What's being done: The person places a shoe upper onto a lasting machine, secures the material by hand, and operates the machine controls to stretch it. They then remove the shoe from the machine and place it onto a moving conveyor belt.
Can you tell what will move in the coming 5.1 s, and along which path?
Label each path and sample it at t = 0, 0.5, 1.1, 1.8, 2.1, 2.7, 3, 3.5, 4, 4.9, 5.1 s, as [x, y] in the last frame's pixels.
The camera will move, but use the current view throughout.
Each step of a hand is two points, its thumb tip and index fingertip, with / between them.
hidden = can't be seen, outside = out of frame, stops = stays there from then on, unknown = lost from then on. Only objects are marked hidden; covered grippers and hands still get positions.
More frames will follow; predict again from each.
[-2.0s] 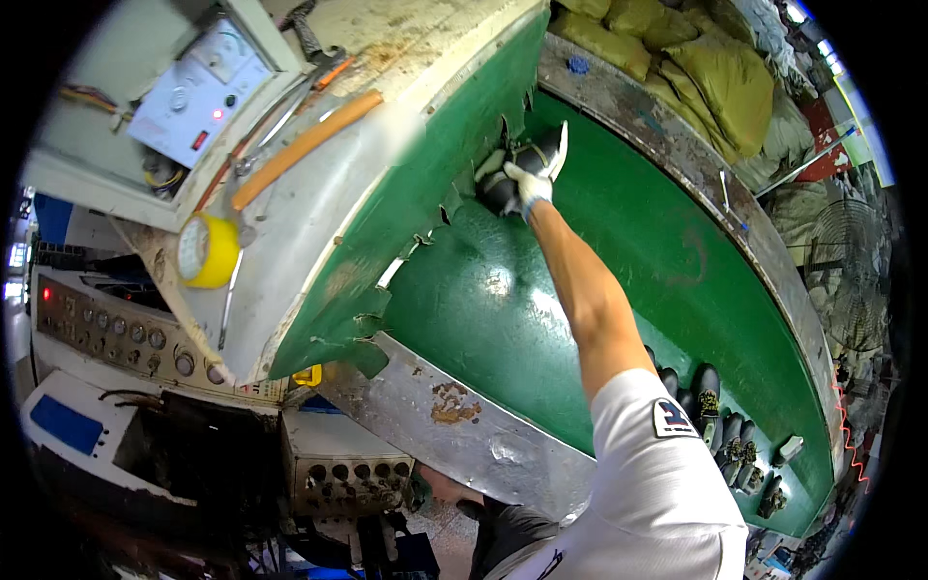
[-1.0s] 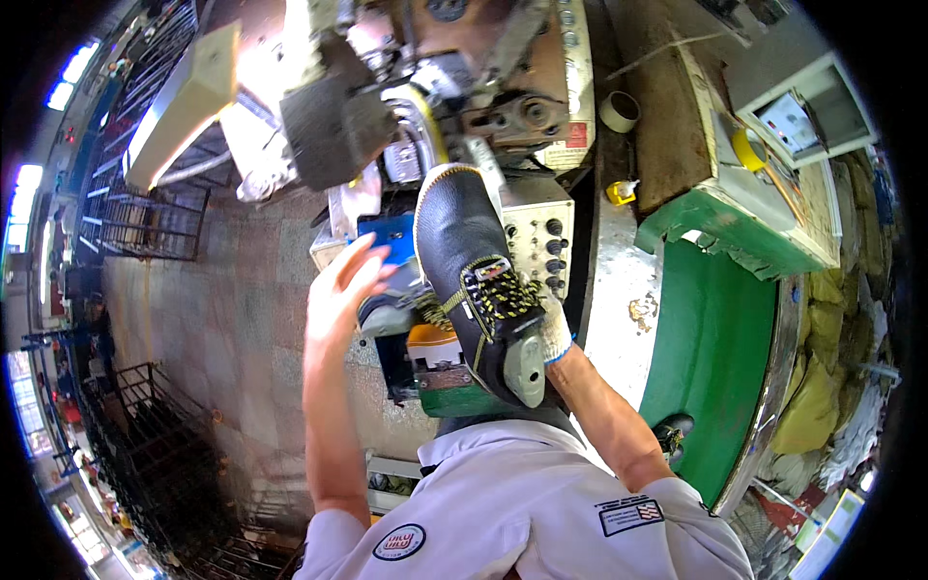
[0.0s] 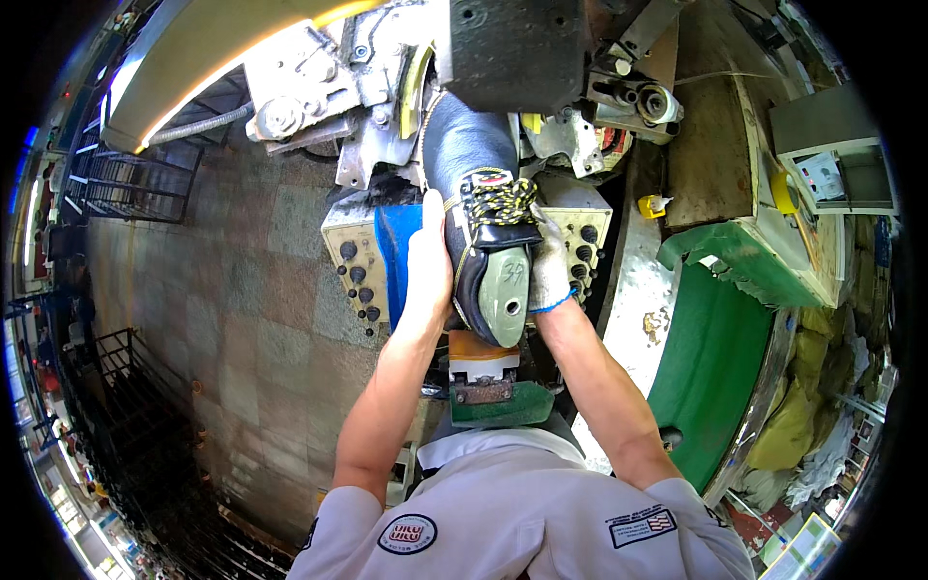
black shoe with yellow laces on a last: hidden hidden hidden hidden hidden hidden hidden hidden [449, 321] [455, 338] [562, 366]
left hand: [422, 198]/[471, 211] [424, 200]/[470, 200] [416, 212]/[474, 227] [417, 199]/[462, 202] [418, 206]/[460, 202] [419, 202]/[467, 206] [422, 207]/[466, 204] [427, 204]/[469, 204] [460, 340]/[432, 306] [471, 444]/[416, 429] [569, 463]/[530, 396]
right hand: [523, 203]/[502, 189] [515, 203]/[505, 191] [493, 162]/[507, 123] [508, 186]/[514, 157] [510, 199]/[507, 179] [511, 204]/[481, 210] [511, 208]/[483, 215] [520, 208]/[506, 218] [632, 333]/[625, 316] [497, 437]/[516, 329] [644, 403]/[611, 329]

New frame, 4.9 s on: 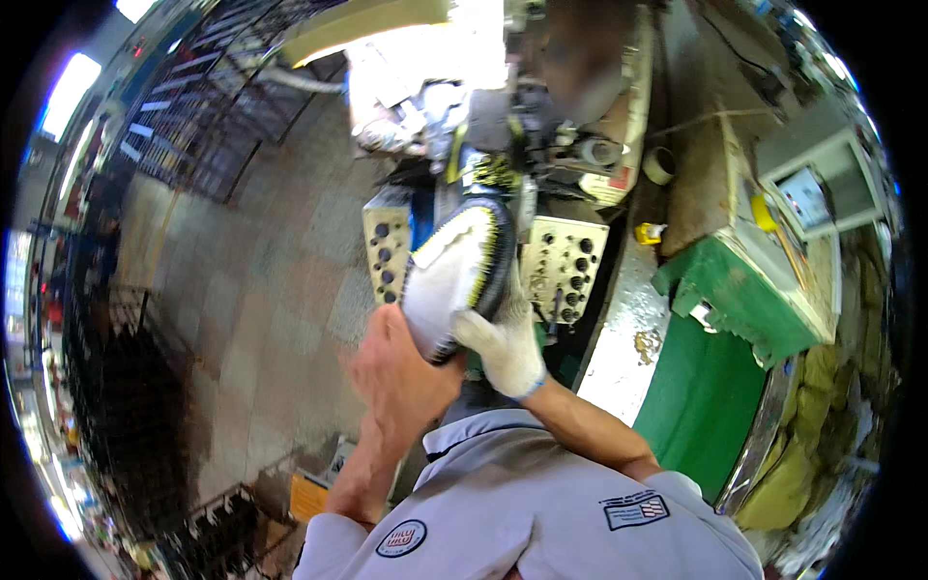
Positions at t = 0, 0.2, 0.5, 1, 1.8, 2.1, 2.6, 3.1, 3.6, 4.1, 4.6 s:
black shoe with yellow laces on a last: [489, 174] [489, 174] [489, 174] [489, 174] [489, 174] [432, 273] [505, 209] [631, 337] [644, 382] [634, 395] [628, 489]
black shoe with yellow laces on a last: [457, 278] [531, 307] [578, 344] [615, 381] [645, 453] stops
left hand: [455, 349]/[411, 321] [532, 333]/[503, 276] [637, 342]/[632, 315] [699, 391]/[696, 377] [428, 292]/[403, 288] [451, 282]/[426, 269] [511, 206]/[487, 140] [670, 272]/[662, 232] [732, 364]/[730, 347] [727, 379]/[714, 387] [608, 339]/[601, 333]
right hand: [474, 300]/[500, 241] [597, 293]/[571, 247] [667, 361]/[662, 299] [682, 418]/[703, 367] [620, 408]/[638, 395] [605, 388]/[625, 368] [541, 337]/[597, 275] [599, 419]/[627, 369] [618, 447]/[643, 392] [643, 459]/[650, 436] [682, 490]/[686, 500]

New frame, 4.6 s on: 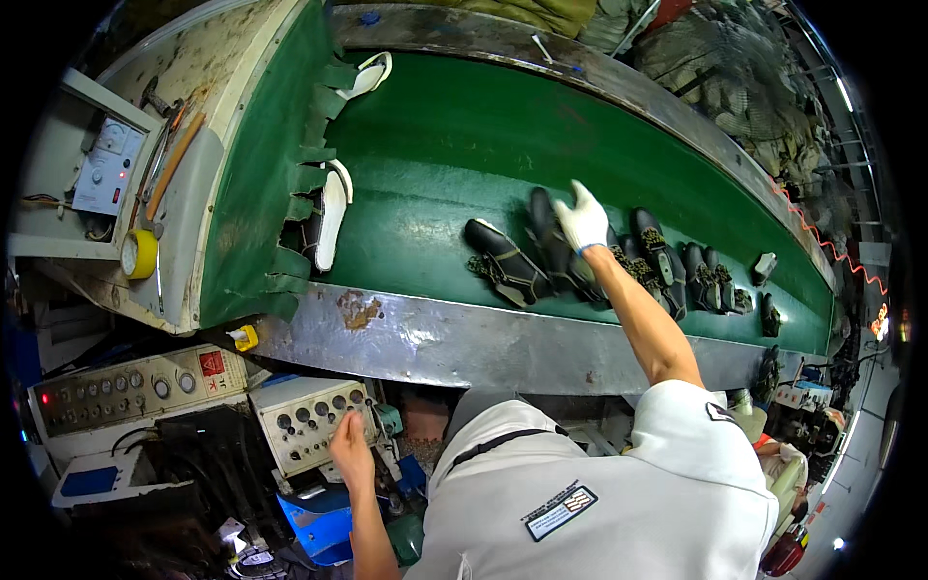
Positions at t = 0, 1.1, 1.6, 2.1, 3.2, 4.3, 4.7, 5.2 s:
black shoe with yellow laces on a last: [322, 217] [305, 387] [313, 555] [297, 568] [287, 567] [301, 566] [298, 571] hidden
left hand: [356, 419]/[355, 413] [286, 473]/[283, 460] [283, 562]/[298, 558] [285, 578]/[281, 571] [292, 568]/[290, 545] [299, 573]/[301, 552] [311, 574]/outside [321, 571]/outside
right hand: [552, 203]/[569, 183] [319, 354]/[303, 377] [302, 532]/[305, 529] [280, 551]/[282, 539] [268, 548]/[279, 549] [278, 547]/[284, 539] [348, 371]/[355, 366] [370, 154]/[376, 160]

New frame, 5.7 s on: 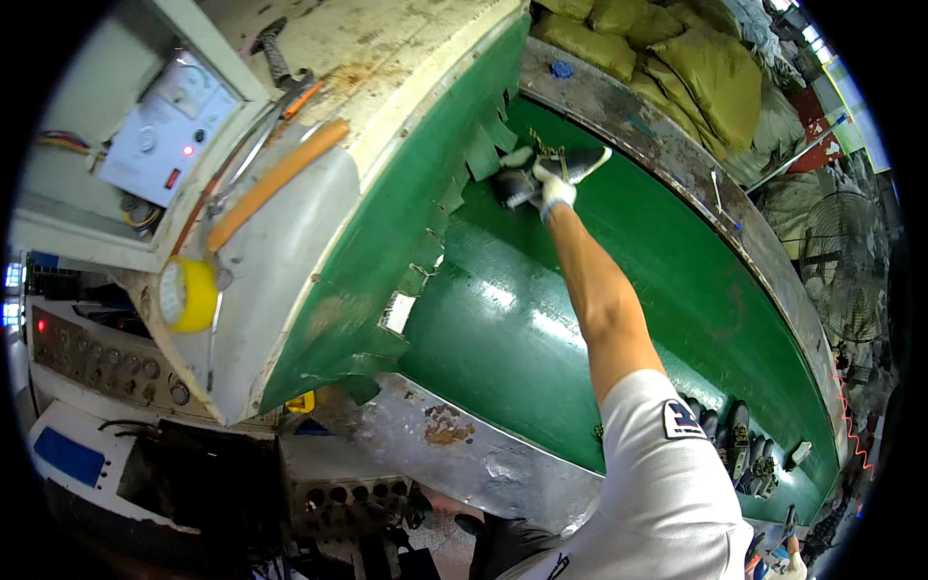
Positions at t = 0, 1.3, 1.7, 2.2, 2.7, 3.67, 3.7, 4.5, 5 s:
black shoe with yellow laces on a last: [548, 174] outside outside outside outside outside stops
right hand: [545, 166]/[553, 167] outside outside/[271, 578] outside/[264, 576] outside outside/[282, 570] outside/[290, 568] outside outside

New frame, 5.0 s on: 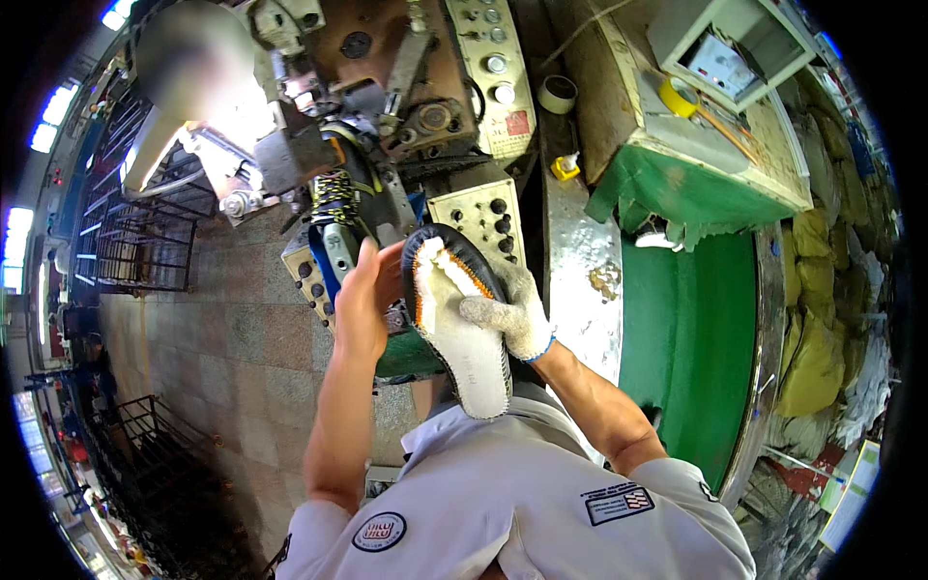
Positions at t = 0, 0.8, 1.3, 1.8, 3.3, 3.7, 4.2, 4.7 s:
black shoe with yellow laces on a last: [457, 316] [524, 346] [534, 343] [543, 348] [651, 419] stops
black shoe with yellow laces on a last: [338, 217] [338, 217] [338, 217] hidden [299, 356] [467, 349] [587, 359] [665, 375]
left hand: [374, 249]/[413, 252] [593, 289]/[589, 291] [592, 305]/[586, 299] [603, 321]/[598, 305] [292, 388]/[323, 344] [415, 283]/[434, 269] [601, 294]/[593, 295] [421, 284]/[409, 270]
right hand: [460, 309]/[449, 251] [584, 345]/[588, 284] [601, 334]/[596, 287] [611, 328]/[599, 297] [419, 333]/[390, 276] [474, 320]/[473, 268] [607, 330]/[612, 290] [640, 383]/[663, 378]

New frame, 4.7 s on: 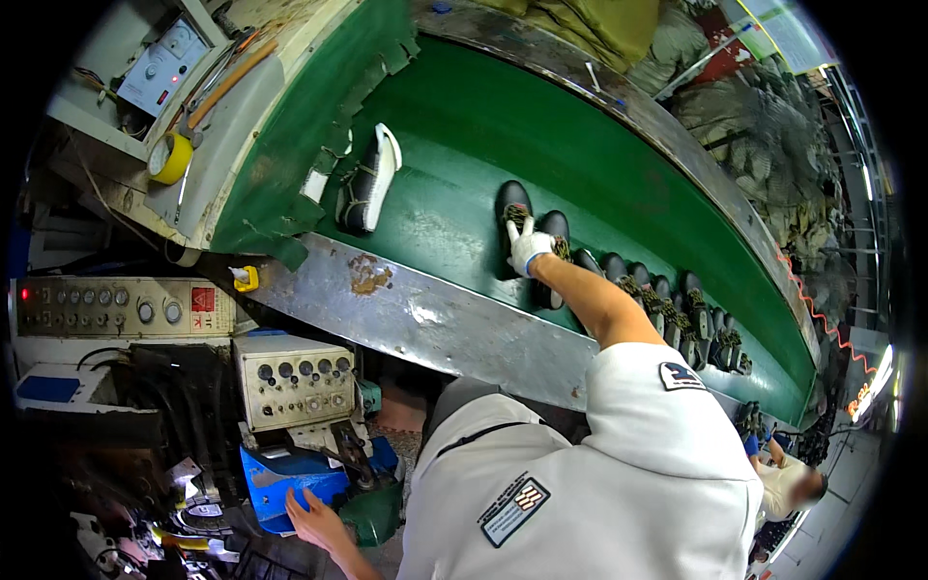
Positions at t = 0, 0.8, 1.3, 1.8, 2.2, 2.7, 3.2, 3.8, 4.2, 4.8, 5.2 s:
black shoe with yellow laces on a last: [515, 220] [529, 247] stops
black shoe with yellow laces on a last: [368, 180] [352, 219] [264, 484] [237, 539] [235, 525] [236, 526] [246, 523] [252, 532] [255, 538] [233, 518] [246, 532]
black shoe with yellow laces on a last: hidden hidden hidden hidden hidden hidden hidden [321, 196] [321, 196] [349, 173] [298, 368]
left hand: [303, 490]/[292, 490] [324, 506]/[314, 504] [242, 482]/[242, 473] [245, 534]/[237, 532] [243, 529]/[244, 504] [239, 528]/[248, 504] [243, 523]/[248, 501] [261, 547]/[255, 544] [265, 532]/[259, 537] [253, 522]/[252, 530] [260, 521]/[255, 531]
right hand: [510, 255]/[519, 221] [375, 230]/[363, 229] [272, 448]/[268, 447] [231, 515]/[226, 499] [225, 504]/[229, 494] [223, 498]/[229, 498] [227, 498]/[236, 501] [290, 395]/[294, 386] [366, 252]/[377, 249] [349, 166]/[355, 164] [347, 291]/[325, 313]

